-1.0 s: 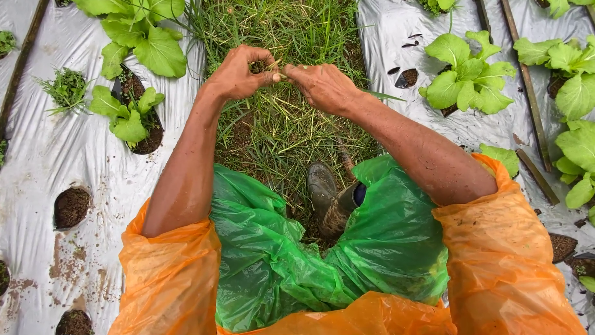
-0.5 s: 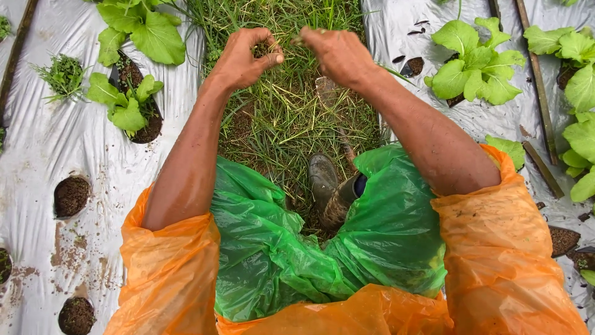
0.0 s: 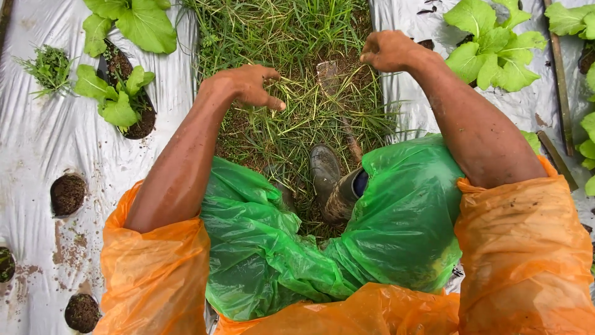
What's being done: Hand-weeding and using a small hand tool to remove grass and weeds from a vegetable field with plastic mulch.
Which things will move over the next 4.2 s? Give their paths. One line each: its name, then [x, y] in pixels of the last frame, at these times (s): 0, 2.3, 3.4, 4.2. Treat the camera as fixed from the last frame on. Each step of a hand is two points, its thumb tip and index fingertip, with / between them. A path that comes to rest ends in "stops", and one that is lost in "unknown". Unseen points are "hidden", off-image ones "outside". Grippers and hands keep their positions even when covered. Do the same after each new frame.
small flat-bladed weeding tool: [337, 100] [353, 76] [331, 85] [325, 92]
bunch of grass with roots: hidden [311, 24] [311, 24] [296, 45]
left hand: [285, 108]/[280, 73] [308, 52]/[317, 47] [292, 60]/[299, 55] [287, 76]/[281, 73]
right hand: [361, 59]/[363, 57] [347, 112]/[355, 96] [332, 124]/[336, 119] [330, 130]/[334, 124]

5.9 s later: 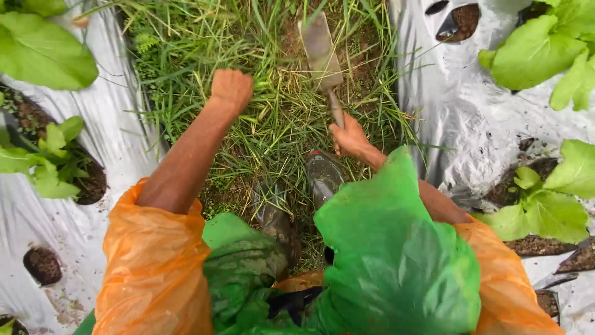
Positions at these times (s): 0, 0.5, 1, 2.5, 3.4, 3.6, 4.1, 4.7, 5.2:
small flat-bladed weeding tool: [324, 69] [373, 233] stops
bunch of grass with roots: [258, 79] [238, 103] [285, 247] [285, 211] [280, 281] [276, 264] [264, 228] [285, 272] [289, 243]
left hand: [238, 91]/[233, 97] [231, 67]/[228, 57] [255, 153]/[270, 141] [223, 123]/[168, 65] [279, 118]/[290, 127] [272, 113]/[285, 128] [261, 130]/[248, 143] [258, 122]/[277, 137] [275, 130]/[276, 103]
right hand: [330, 128]/[332, 119] [387, 92]/[378, 91] [268, 109]/[306, 41] [324, 101]/[304, 71] [292, 124]/[277, 108] [292, 126]/[274, 105] [317, 123]/[265, 106] [280, 140]/[278, 105] [288, 123]/[282, 81]

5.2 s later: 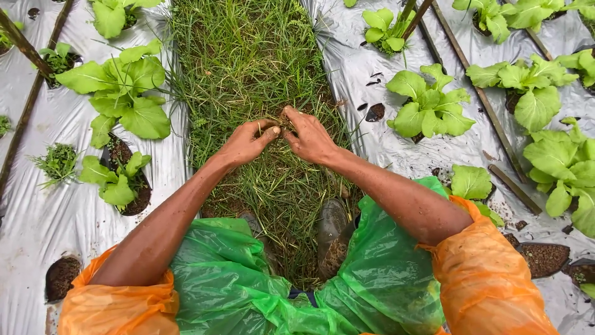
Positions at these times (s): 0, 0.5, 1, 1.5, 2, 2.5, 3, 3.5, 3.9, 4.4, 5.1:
bunch of grass with roots: [284, 127] [279, 124] [281, 121] [281, 124] [278, 125] [275, 139] [283, 120] [284, 124] [282, 121] [392, 98] outside
left hand: [277, 130]/[278, 125] [269, 130]/[272, 125] [271, 122]/[269, 116] [273, 123]/[268, 120] [272, 126]/[274, 124] [267, 143]/[270, 141] [269, 128]/[270, 124] [273, 127]/[271, 124] [274, 127]/[274, 122] [342, 103]/[337, 105] outside
right hand: [284, 132]/[281, 115] [288, 131]/[281, 115] [280, 127]/[281, 117] [276, 137]/[277, 120] [284, 136]/[279, 118] [291, 144]/[278, 136] [286, 133]/[285, 115] [276, 135]/[280, 128] [279, 131]/[280, 124] [395, 67]/[400, 61] outside

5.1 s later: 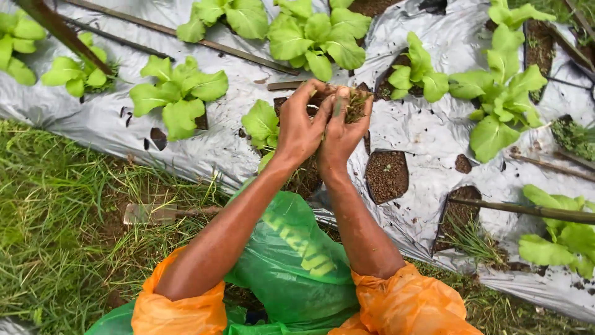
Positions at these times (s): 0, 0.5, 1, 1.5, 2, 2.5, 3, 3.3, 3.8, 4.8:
bunch of grass with roots: [351, 107] [388, 116] [380, 123] [378, 125] [379, 125] [381, 125] [373, 126] [368, 126] [367, 125] [380, 135]
left hand: [328, 95]/[329, 93] [377, 100]/[378, 101] [368, 113]/[369, 110] [364, 109]/[365, 106] [367, 109]/[368, 106] [372, 114]/[374, 108] [363, 108]/[368, 104] [371, 111]/[366, 110] [367, 112]/[364, 111] [392, 150]/[387, 122]
right hand: [337, 94]/[334, 94] [391, 97]/[392, 96] [381, 111]/[383, 111] [377, 109]/[378, 109] [378, 107]/[378, 108] [379, 110]/[379, 111] [374, 108]/[371, 110] [370, 116]/[368, 116] [358, 129]/[372, 119] [408, 110]/[397, 113]

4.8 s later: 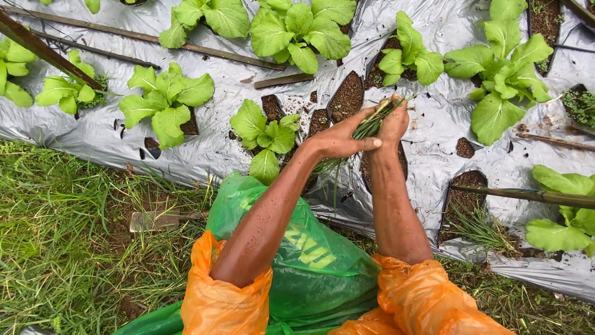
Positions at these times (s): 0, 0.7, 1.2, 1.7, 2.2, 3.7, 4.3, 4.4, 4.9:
bunch of grass with roots: [369, 126] [405, 149] hidden hidden hidden hidden hidden hidden hidden
single green grass stalk: hidden [375, 151] [322, 117] [316, 120] [321, 122] outside outside outside [29, 279]
left hand: [379, 141]/[373, 111] [385, 173]/[383, 143] [321, 126]/[325, 126] [310, 132]/[315, 134] [308, 137]/[312, 139] outside outside/[42, 334] [25, 331]/[33, 327] [47, 269]/[49, 267]
right hand: [399, 96]/[388, 100] [394, 147]/[394, 144] unknown

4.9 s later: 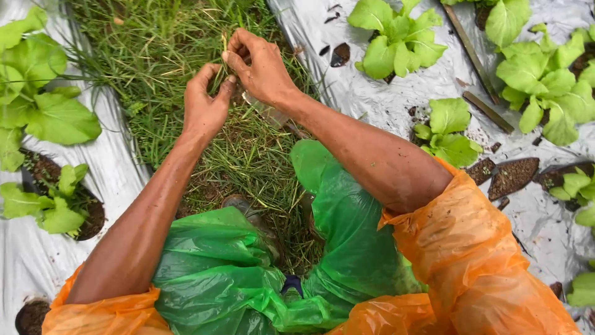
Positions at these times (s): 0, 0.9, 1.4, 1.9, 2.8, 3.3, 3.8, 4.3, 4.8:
single green grass stalk: [221, 70] [294, 68] [350, 59] [352, 64] [347, 70] [341, 69] [332, 66] [331, 67] [275, 43]
left hand: [233, 75]/[234, 74] [291, 77]/[292, 69] [350, 70]/[345, 68] [350, 77]/[342, 77] [351, 88]/[348, 80] [342, 85]/[336, 82] [329, 79]/[328, 77] [335, 84]/[333, 76] [284, 53]/[282, 47]
right hand: [222, 55]/[228, 59] [308, 66]/[304, 71] [349, 63]/[357, 64] [353, 67]/[357, 68] [352, 70]/[356, 73] [348, 77]/[348, 76] [334, 83]/[345, 78] [341, 85]/[340, 74] [325, 93]/[334, 78]

